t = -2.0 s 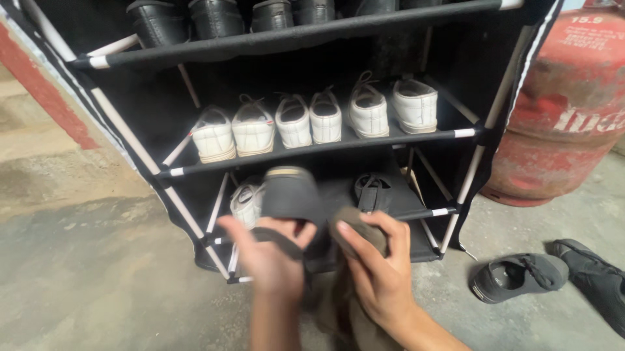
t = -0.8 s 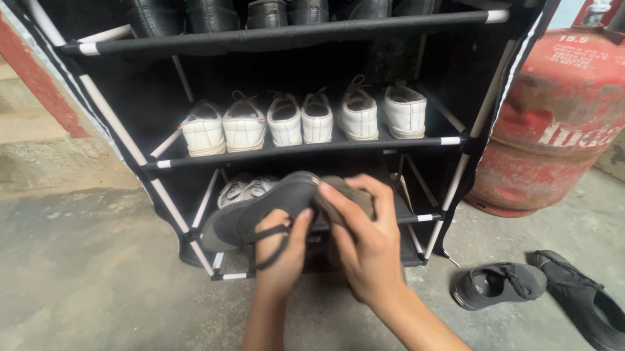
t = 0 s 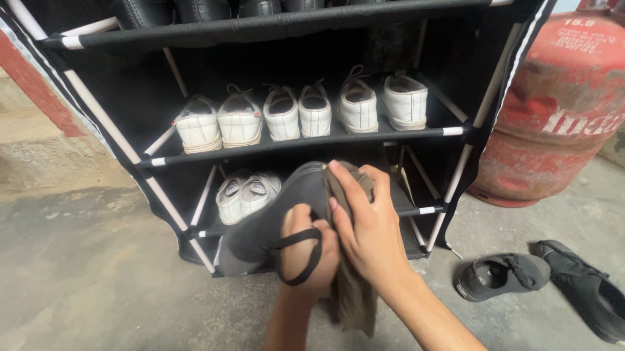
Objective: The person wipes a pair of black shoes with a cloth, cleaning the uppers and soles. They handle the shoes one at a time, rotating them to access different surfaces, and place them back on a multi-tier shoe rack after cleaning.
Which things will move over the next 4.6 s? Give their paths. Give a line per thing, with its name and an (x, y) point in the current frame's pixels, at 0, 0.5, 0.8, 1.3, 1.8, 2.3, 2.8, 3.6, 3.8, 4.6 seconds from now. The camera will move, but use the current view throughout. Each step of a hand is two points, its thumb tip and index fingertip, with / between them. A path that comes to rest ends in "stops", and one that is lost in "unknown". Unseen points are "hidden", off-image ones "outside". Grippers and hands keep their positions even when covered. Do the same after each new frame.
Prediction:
black strap shoe with red insole: (273, 222) (296, 182) (331, 188) (317, 201) (292, 200) (309, 207) (309, 206) (316, 215) (308, 214) (341, 213)
olive cloth: (352, 263) (349, 273) (360, 240) (350, 237) (359, 288) (354, 227) (332, 224) (377, 247) (415, 227) (411, 258)
left hand: (326, 223)/(320, 220) (235, 184)/(291, 159) (281, 188)/(332, 181) (258, 224)/(346, 204) (258, 196)/(277, 184) (269, 203)/(294, 183) (271, 233)/(291, 213) (323, 242)/(308, 228) (325, 237)/(317, 221) (284, 229)/(311, 213)
right hand: (335, 203)/(334, 164) (348, 229)/(350, 198) (386, 190)/(398, 157) (330, 205)/(325, 167) (358, 219)/(362, 195) (349, 221)/(347, 192) (327, 238)/(307, 217) (402, 190)/(391, 168) (351, 218)/(336, 208) (436, 171)/(432, 152)

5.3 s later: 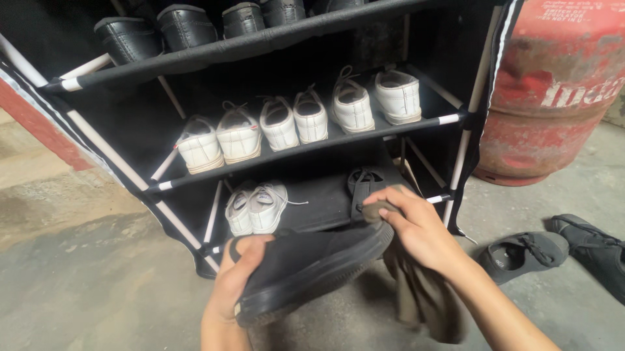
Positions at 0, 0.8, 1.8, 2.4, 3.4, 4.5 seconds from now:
black strap shoe with red insole: (311, 268) (300, 258) (302, 278) (300, 288) (321, 186) (301, 190)
olive cloth: (418, 283) (350, 276) (348, 278) (410, 276) (407, 231) (386, 244)
black strap shoe with red insole: (366, 187) (366, 187) (366, 187) (366, 187) (366, 187) (356, 179)
left hand: (263, 245)/(279, 248) (277, 232)/(296, 236) (284, 248)/(287, 252) (252, 272)/(258, 291) (370, 208)/(348, 221) (331, 197)/(320, 195)
right hand: (383, 211)/(371, 202) (349, 232)/(324, 221) (340, 231)/(316, 221) (380, 241)/(350, 247) (385, 204)/(368, 152) (350, 209)/(368, 184)

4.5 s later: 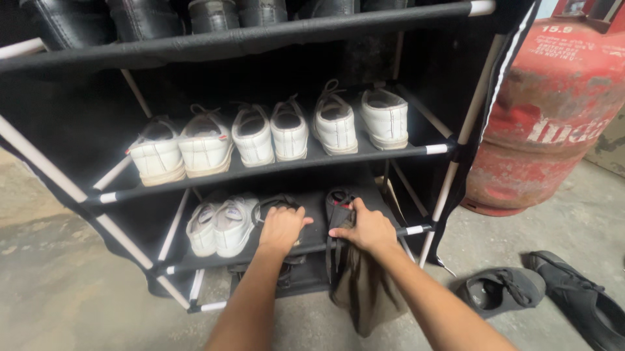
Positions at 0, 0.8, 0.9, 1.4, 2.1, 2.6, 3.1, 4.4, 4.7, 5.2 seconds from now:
black strap shoe with red insole: (278, 210) (273, 215) (272, 216) (274, 215) (277, 221) (277, 220) (272, 221) (267, 218) (267, 219) (260, 234)
olive cloth: (366, 281) (347, 282) (345, 286) (349, 283) (350, 289) (343, 282) (339, 284) (333, 278) (336, 286) (345, 293)
black strap shoe with red insole: (339, 209) (307, 211) (307, 212) (309, 211) (313, 218) (308, 215) (303, 216) (297, 212) (298, 213) (302, 226)
left hand: (311, 220)/(298, 217) (295, 238)/(283, 215) (294, 239)/(283, 216) (295, 239)/(281, 215) (302, 247)/(290, 223) (299, 248)/(284, 227) (295, 246)/(281, 227) (294, 239)/(276, 220) (292, 242)/(278, 222) outside/(311, 318)
right hand: (330, 238)/(351, 210) (314, 238)/(320, 212) (314, 238)/(320, 212) (313, 237)/(320, 211) (321, 245)/(334, 223) (316, 244)/(329, 224) (314, 242)/(326, 222) (311, 237)/(322, 221) (311, 235)/(324, 219) (318, 246)/(323, 212)

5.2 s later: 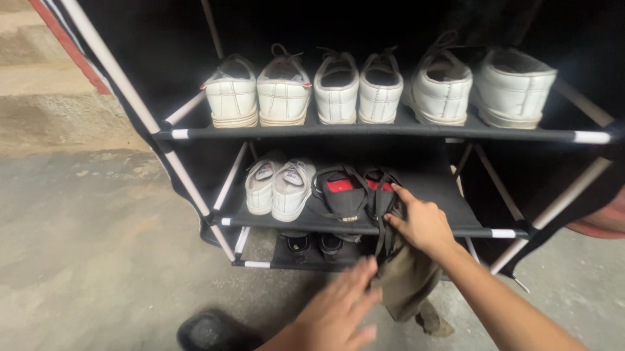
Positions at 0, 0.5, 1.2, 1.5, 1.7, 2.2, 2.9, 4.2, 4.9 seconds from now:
olive cloth: (410, 275) (402, 282) (379, 280) (408, 286) (402, 285) (402, 288) (401, 290) (423, 329) (408, 324)
black lace-up canvas shoe: hidden hidden (346, 316) (345, 313) (331, 321) (331, 321) (331, 321) (361, 337) (333, 303)
black lace-up canvas shoe: (220, 334) (220, 334) (220, 334) (220, 334) (220, 334) (220, 334) (238, 340) (264, 321) (264, 321)
left hand: (369, 330)/(375, 294) outside (346, 328)/(338, 283) (345, 335)/(337, 285) (331, 337)/(307, 289) (297, 321)/(256, 316) (308, 311)/(285, 324) (389, 328)/(374, 275) (336, 344)/(332, 333)
right hand: (386, 217)/(397, 181) (388, 229)/(389, 208) (382, 258)/(388, 235) (361, 320)/(359, 281) (361, 323)/(356, 282) (350, 329)/(345, 292) (350, 329)/(344, 291) outside/(389, 333) (419, 268)/(411, 266)

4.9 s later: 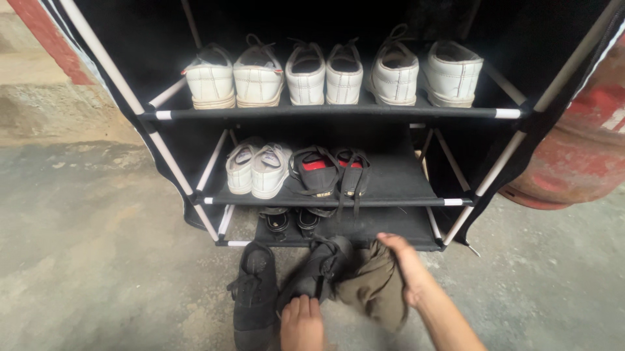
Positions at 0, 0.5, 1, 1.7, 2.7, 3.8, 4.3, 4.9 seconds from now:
olive cloth: (376, 285) (354, 284) (363, 296) (375, 300) (383, 300) hidden (376, 335) (343, 331)
black lace-up canvas shoe: (314, 275) (315, 262) (317, 261) (341, 273) (330, 282) (315, 291) (323, 283) (310, 278)
left hand: (318, 312)/(315, 302) (299, 264)/(322, 269) (311, 267)/(321, 266) (338, 275)/(347, 275) (329, 284)/(331, 279) (352, 305)/(353, 282) (350, 306)/(356, 288) (352, 287)/(352, 266)
right hand: (382, 236)/(378, 239) (353, 249)/(361, 236) (357, 263)/(369, 260) (398, 244)/(397, 241) (357, 292)/(354, 270) (359, 301)/(333, 283) (372, 284)/(345, 258) (351, 288)/(325, 264)

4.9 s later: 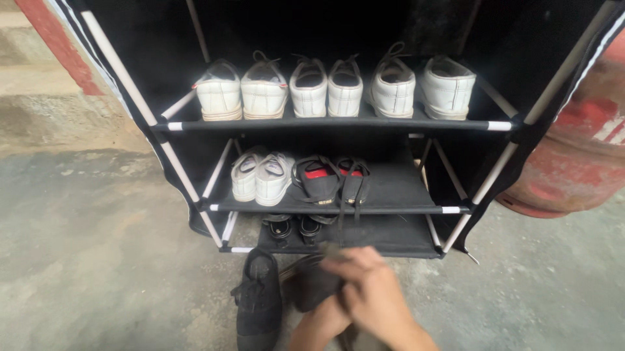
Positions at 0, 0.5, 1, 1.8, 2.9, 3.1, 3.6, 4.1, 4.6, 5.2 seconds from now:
olive cloth: (350, 330) (349, 251) (369, 324) (389, 304) (389, 237) (390, 250) (371, 269) (378, 254) (380, 250) (357, 272)
black lace-up canvas shoe: (317, 280) (320, 274) (320, 271) (335, 270) (328, 148) (313, 144) (296, 175) (296, 170) (314, 183) (318, 146)
left hand: (358, 290)/(358, 269) (363, 283)/(359, 257) (360, 290)/(362, 272) (359, 289)/(362, 276) (367, 188)/(372, 183) (361, 176)/(373, 161) (357, 188)/(365, 166) (345, 191)/(343, 197) (334, 210)/(356, 166) (209, 163)/(313, 131)
right hand: (358, 289)/(333, 266) (363, 287)/(341, 254) (363, 293)/(334, 254) (392, 269)/(367, 230) (408, 158)/(375, 107) (399, 157)/(358, 95) (365, 192)/(319, 144) (392, 166)/(342, 124) (395, 155)/(361, 114) (352, 186)/(308, 152)

